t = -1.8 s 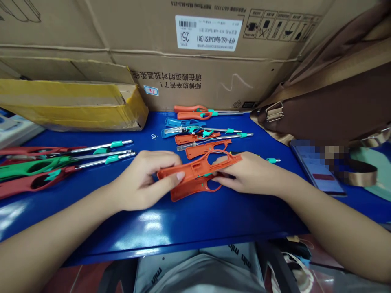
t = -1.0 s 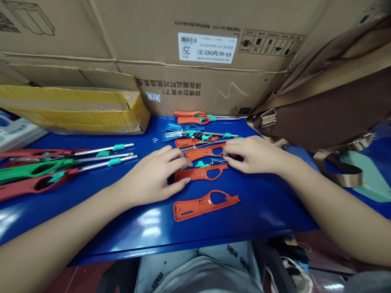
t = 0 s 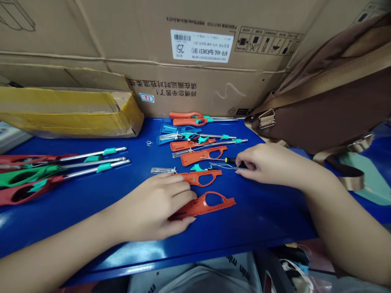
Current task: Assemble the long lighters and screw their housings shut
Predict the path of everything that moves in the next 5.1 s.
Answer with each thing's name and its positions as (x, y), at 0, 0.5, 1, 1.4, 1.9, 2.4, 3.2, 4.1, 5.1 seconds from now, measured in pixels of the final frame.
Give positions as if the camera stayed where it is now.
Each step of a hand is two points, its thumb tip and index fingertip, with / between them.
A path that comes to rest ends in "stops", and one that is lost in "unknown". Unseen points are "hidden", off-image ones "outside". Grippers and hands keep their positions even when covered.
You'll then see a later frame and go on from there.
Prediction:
orange lighter housing half: (200, 207) (197, 195) (195, 196) (194, 197) (195, 197) (194, 197) (195, 195) (194, 193) (193, 193)
metal lighter barrel with wires: (237, 168) (235, 167) (228, 179) (235, 191) (234, 188) (235, 192) (228, 194) (231, 188) (224, 192)
left hand: (192, 215)/(193, 204) (185, 204)/(187, 196) (186, 203)/(185, 196) (185, 204)/(187, 194) (185, 203)/(186, 194) (187, 204)/(187, 190) (192, 201)/(202, 187) (191, 197)/(199, 187) (192, 200)/(197, 187)
right hand: (241, 171)/(244, 171) (239, 171)/(240, 172) (232, 183)/(230, 184) (231, 197)/(235, 195) (230, 196)/(237, 191) (228, 202)/(230, 195) (221, 199)/(223, 200) (233, 191)/(231, 192) (221, 192)/(226, 195)

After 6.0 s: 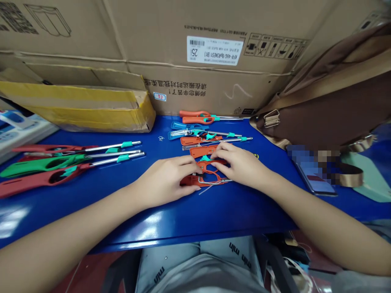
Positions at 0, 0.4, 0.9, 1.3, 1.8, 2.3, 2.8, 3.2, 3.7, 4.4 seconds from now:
teal plastic trigger: (206, 159) (207, 158) (208, 157) (210, 157) (212, 156) (207, 167) (207, 171) (205, 170) (209, 176) (210, 178)
left hand: (197, 186)/(202, 177) (197, 183)/(201, 176) (198, 179)/(203, 176) (195, 178)/(203, 177) (199, 171)/(203, 165) (201, 174)/(204, 170) (203, 178)/(205, 170) (201, 173)/(196, 180) (195, 179)/(197, 180) (197, 177)/(199, 180)
right hand: (214, 163)/(212, 161) (214, 163)/(214, 161) (215, 158)/(214, 162) (220, 158)/(216, 160) (215, 158)/(217, 160) (212, 170)/(213, 172) (212, 169)/(217, 179) (211, 174)/(210, 175) (220, 181)/(220, 186) (222, 182)/(222, 188)

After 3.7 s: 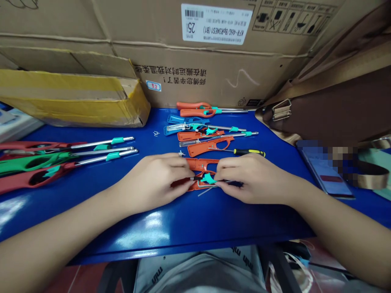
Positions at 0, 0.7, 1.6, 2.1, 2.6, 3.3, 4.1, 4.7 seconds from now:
left hand: (193, 181)/(194, 182) (194, 179)/(196, 182) (195, 181)/(197, 183) (195, 180)/(195, 182) (195, 180)/(196, 182) (196, 180)/(198, 181) (200, 191)/(201, 188) (198, 192)/(201, 183)

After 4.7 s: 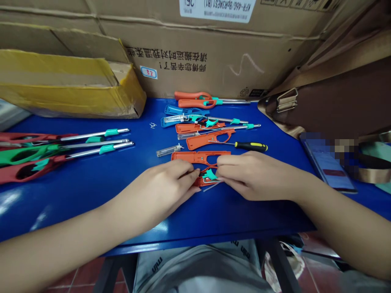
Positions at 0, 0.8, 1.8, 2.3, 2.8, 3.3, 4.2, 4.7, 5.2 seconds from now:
orange lighter housing half: (200, 181) (204, 184) (204, 184) (206, 188) (208, 186) (201, 176) stops
metal lighter barrel with wires: hidden hidden hidden hidden hidden (230, 174) (233, 178) (234, 168) (228, 170)
teal plastic trigger: (210, 174) (210, 179) (211, 178) (211, 182) (212, 179) (209, 177) (208, 173) stops
right hand: (224, 178)/(227, 185) (221, 182)/(225, 189) (230, 183)/(234, 191) (236, 184)/(229, 192) (218, 179)/(225, 185) (227, 179)/(225, 181) (232, 185)/(232, 192) (233, 168)/(234, 170) (230, 169)/(232, 174)

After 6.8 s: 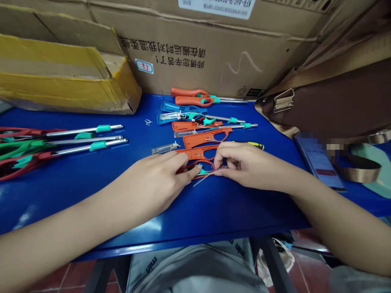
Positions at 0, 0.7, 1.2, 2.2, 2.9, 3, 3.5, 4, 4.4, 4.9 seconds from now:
orange lighter housing half: (196, 172) (196, 174) (196, 175) (198, 176) (197, 176) (197, 176) (196, 172) (195, 172) (185, 176) (185, 174)
metal lighter barrel with wires: (225, 167) (225, 168) (225, 169) (218, 171) (218, 172) (218, 171) (226, 176) (228, 178) hidden hidden
left hand: (187, 179)/(198, 173) (188, 180)/(198, 173) (187, 180)/(197, 173) (195, 174)/(204, 168) (195, 175)/(202, 171) (194, 175)/(201, 170) (195, 181)/(198, 181) (193, 180)/(194, 182) (170, 147)/(167, 142) (171, 145)/(168, 143)
right hand: (216, 172)/(219, 171) (219, 171)/(217, 168) (221, 172)/(217, 173) (212, 174)/(216, 174) (216, 170)/(216, 175) (216, 170)/(216, 175) (217, 177)/(213, 183) (216, 181)/(212, 185) (214, 180)/(210, 177) (210, 177)/(211, 179)

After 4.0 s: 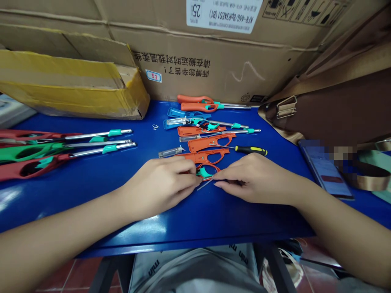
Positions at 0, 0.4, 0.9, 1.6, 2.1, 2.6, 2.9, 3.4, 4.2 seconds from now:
orange lighter housing half: (199, 175) (190, 179) (190, 177) (199, 178) stops
clear plastic fuel tank: (170, 152) (169, 150) (170, 146) (191, 173) stops
left hand: (197, 183)/(199, 185) (177, 151)/(173, 147) (177, 149)/(174, 147) (202, 179)/(203, 182) (201, 176)/(207, 178) (201, 174)/(206, 178) (202, 174)/(206, 177) (202, 175)/(206, 180) (205, 177)/(207, 181)
right hand: (219, 185)/(216, 188) (218, 184)/(213, 180) (213, 180)/(214, 182) (209, 169)/(214, 175) (211, 172)/(214, 175) (212, 173)/(216, 178) (211, 172)/(216, 178) stops

